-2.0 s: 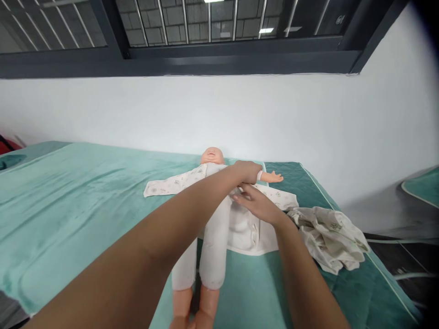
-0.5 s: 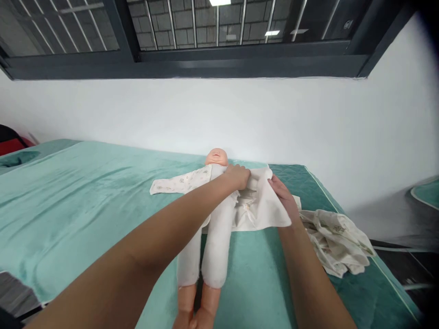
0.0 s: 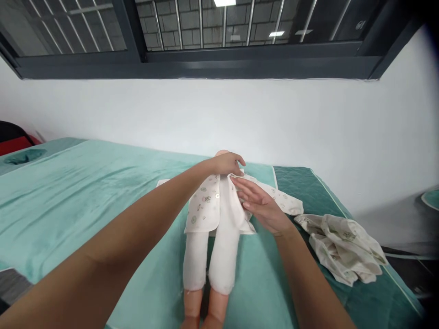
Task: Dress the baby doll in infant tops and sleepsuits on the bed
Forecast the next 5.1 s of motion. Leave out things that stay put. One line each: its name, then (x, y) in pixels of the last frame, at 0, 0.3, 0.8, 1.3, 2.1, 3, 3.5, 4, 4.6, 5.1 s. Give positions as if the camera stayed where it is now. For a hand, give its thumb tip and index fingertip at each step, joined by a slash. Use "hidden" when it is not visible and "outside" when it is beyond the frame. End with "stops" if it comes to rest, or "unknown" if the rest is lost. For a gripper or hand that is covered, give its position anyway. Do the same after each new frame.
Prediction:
baby doll: (219, 218) (219, 218) (219, 218) (219, 218) (219, 218) (219, 218) (216, 221) (223, 204) (218, 201) (218, 201)
white printed baby top: (219, 199) (220, 199) (218, 199) (217, 199) (219, 200) (219, 199) (222, 196) (229, 186) (229, 185) (226, 183)
left hand: (245, 171)/(244, 167) (228, 165)/(233, 163) (217, 167)/(224, 162) (185, 221)/(191, 214) (179, 233)/(182, 234) (181, 209)/(183, 208) (202, 186)/(209, 186) (202, 174)/(207, 173) (184, 172)/(185, 170) (177, 173)/(171, 167)
right hand: (246, 200)/(238, 179) (250, 202)/(240, 183) (232, 199)/(230, 182) (242, 195)/(239, 187) (251, 240)/(251, 231) (263, 230)/(265, 216) (241, 193)/(243, 191) (252, 182)/(251, 182) (264, 182)/(262, 183) (274, 234)/(278, 218)

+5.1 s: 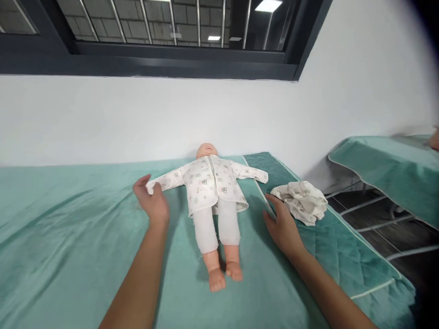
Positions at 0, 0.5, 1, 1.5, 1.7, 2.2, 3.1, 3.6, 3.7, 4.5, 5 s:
left hand: (160, 184)/(151, 178) (214, 201)/(214, 189) (212, 206)/(211, 189) (171, 187)/(162, 178) (187, 189)/(186, 179) (188, 194)/(188, 190) (189, 209)/(191, 204) (190, 208)/(191, 203) (189, 211)/(191, 206) (219, 242)/(231, 208) unknown
right hand: (264, 211)/(263, 197) (282, 210)/(284, 192) (232, 188)/(230, 191) (277, 202)/(276, 197) (291, 202)/(292, 200) (247, 223)/(238, 219) (241, 216)/(238, 219) (274, 209)/(272, 200) (291, 208)/(291, 203) (308, 169)/(263, 122) unknown

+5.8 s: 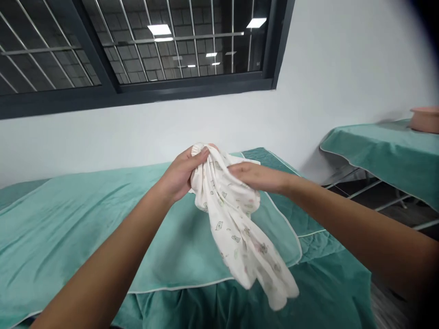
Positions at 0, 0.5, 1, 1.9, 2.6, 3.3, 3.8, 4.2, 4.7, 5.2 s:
white printed baby pants: (235, 219) (228, 209) (230, 205) (217, 216) (221, 232) (224, 202) (225, 194) (225, 194) (226, 188) (219, 189)
left hand: (211, 150)/(213, 156) (218, 169)/(223, 167) (226, 172)/(228, 173) (217, 181)/(221, 178) (235, 210)/(234, 212) (228, 183)/(226, 178) (228, 192)/(233, 180) (225, 188)/(233, 179) (217, 176)/(221, 170) (219, 180)/(220, 179)
right hand: (225, 175)/(225, 185) (231, 176)/(222, 184) (238, 160)/(228, 163) (227, 193)/(218, 189) (237, 210)/(234, 206) (240, 188)/(238, 185) (243, 187)/(242, 183) (243, 189)/(241, 184) (240, 190)/(241, 187) (236, 186)/(237, 187)

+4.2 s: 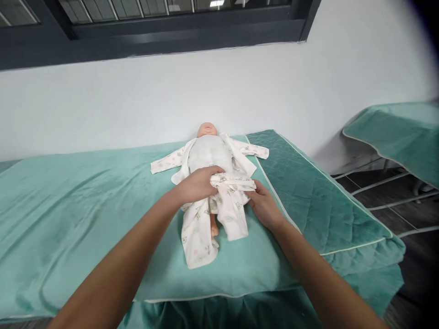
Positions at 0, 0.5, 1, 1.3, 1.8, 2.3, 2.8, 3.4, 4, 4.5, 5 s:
white printed baby pants: (216, 208) (216, 198) (210, 202) (208, 203) (200, 198) (204, 199) (206, 197) (205, 192) (212, 190) (211, 192) (209, 193)
left hand: (218, 190)/(231, 176) (209, 170)/(216, 161) (210, 179)/(214, 175) (207, 175)/(208, 177) (195, 164)/(196, 166) (206, 179)/(207, 170) (195, 165)/(202, 168) (195, 166)/(203, 166) (204, 174)/(208, 167) (207, 179)/(209, 169) (202, 173)/(203, 169)
right hand: (243, 190)/(242, 182) (240, 192)/(241, 186) (235, 183)/(236, 184) (235, 182)/(234, 175) (204, 176)/(210, 174) (205, 165)/(213, 166) (203, 174)/(200, 171) (200, 181)/(199, 177) (206, 168)/(203, 165) (202, 171)/(201, 172) (203, 184)/(200, 180)

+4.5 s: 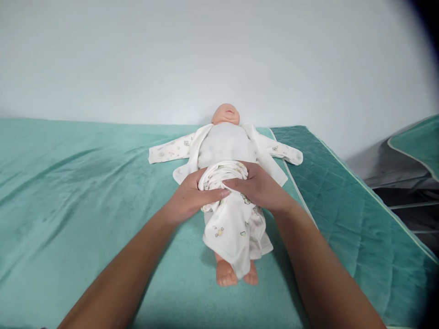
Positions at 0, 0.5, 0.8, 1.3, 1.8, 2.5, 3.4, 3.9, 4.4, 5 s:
white printed baby pants: (233, 215) (230, 216) (232, 211) (239, 235) (250, 278) (252, 280) (235, 264) (223, 242) (227, 217) (228, 225)
left hand: (229, 193)/(231, 175) (222, 183)/(221, 173) (227, 186)/(224, 175) (232, 242)/(228, 219) outside/(239, 265) outside/(235, 295) (203, 288)/(210, 269) (193, 201)/(190, 212) (206, 171)/(205, 172) (203, 167)/(199, 172)
right hand: (222, 180)/(218, 178) (223, 202)/(216, 191) (226, 190)/(216, 181) (242, 226)/(236, 212) (239, 243)/(237, 226) (237, 245)/(228, 235) (226, 239)/(231, 233) (224, 221)/(226, 216) (229, 190)/(228, 194) (244, 161)/(246, 166)

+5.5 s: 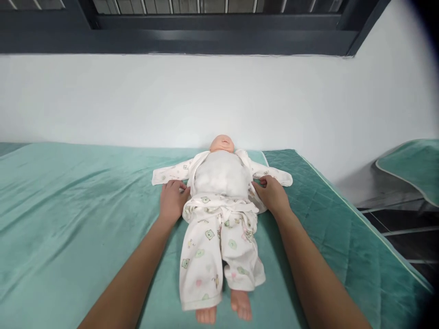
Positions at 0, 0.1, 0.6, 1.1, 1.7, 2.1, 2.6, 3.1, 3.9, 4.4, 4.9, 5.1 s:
white printed baby pants: (220, 243) (220, 243) (220, 243) (220, 243) (219, 243) (221, 243) (222, 242) (221, 245) (218, 235) (220, 229) stops
left hand: (189, 187)/(186, 190) (179, 182)/(177, 185) (154, 183)/(148, 183) (159, 190)/(156, 181) (191, 204)/(194, 200) (195, 214)/(199, 208) (191, 215)/(192, 221) (192, 208)/(192, 218) (192, 179)/(188, 179) (197, 177)/(198, 178) (214, 181)/(211, 173) (209, 177)/(205, 177)
right hand: (254, 183)/(259, 182) (253, 183)/(257, 185) (260, 178)/(260, 187) (265, 176)/(260, 174) (268, 181)/(267, 177) (252, 196)/(251, 202) (255, 207)/(250, 205) (245, 218)/(247, 206) (245, 196)/(252, 198) (239, 176)/(246, 179) (238, 178)/(238, 181) (235, 178)/(236, 182)

